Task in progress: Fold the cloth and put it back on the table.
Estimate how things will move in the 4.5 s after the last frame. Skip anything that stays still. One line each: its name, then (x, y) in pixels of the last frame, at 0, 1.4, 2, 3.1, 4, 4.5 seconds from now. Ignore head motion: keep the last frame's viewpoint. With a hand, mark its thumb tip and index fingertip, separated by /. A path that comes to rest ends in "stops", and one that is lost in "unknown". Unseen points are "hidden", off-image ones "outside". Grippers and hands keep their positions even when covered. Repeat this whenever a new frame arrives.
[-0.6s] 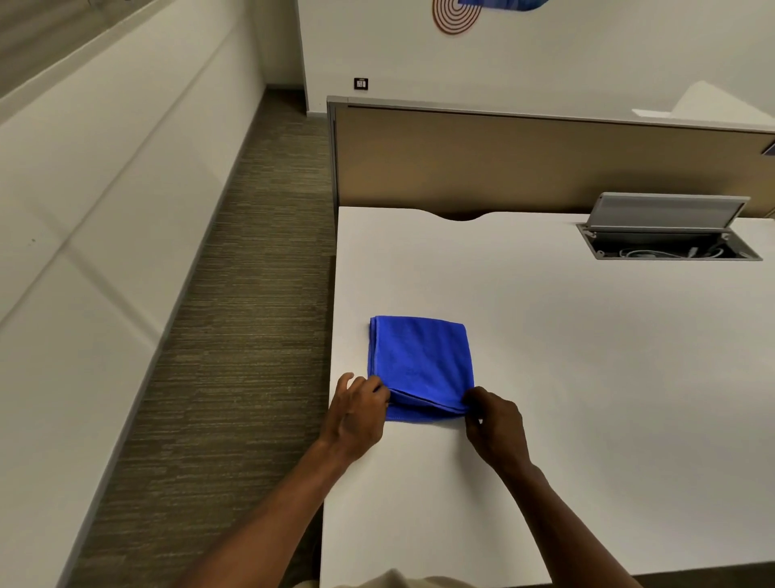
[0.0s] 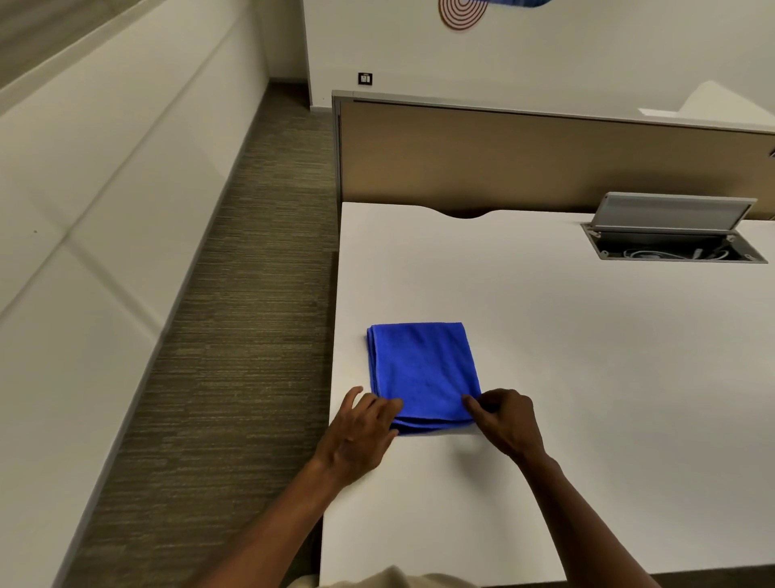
blue folded cloth: (423, 376) (420, 379) (424, 379) (381, 268) (378, 231) (378, 228)
left hand: (395, 433)/(395, 410) (410, 375)/(399, 335) (388, 351)/(376, 343) (335, 248)/(343, 242) (374, 245)/(368, 228) (375, 249)/(367, 225)
right hand: (470, 401)/(474, 416) (420, 363)/(434, 331) (457, 349)/(470, 344) (421, 249)/(412, 237) (381, 246)/(387, 227) (386, 251)/(393, 227)

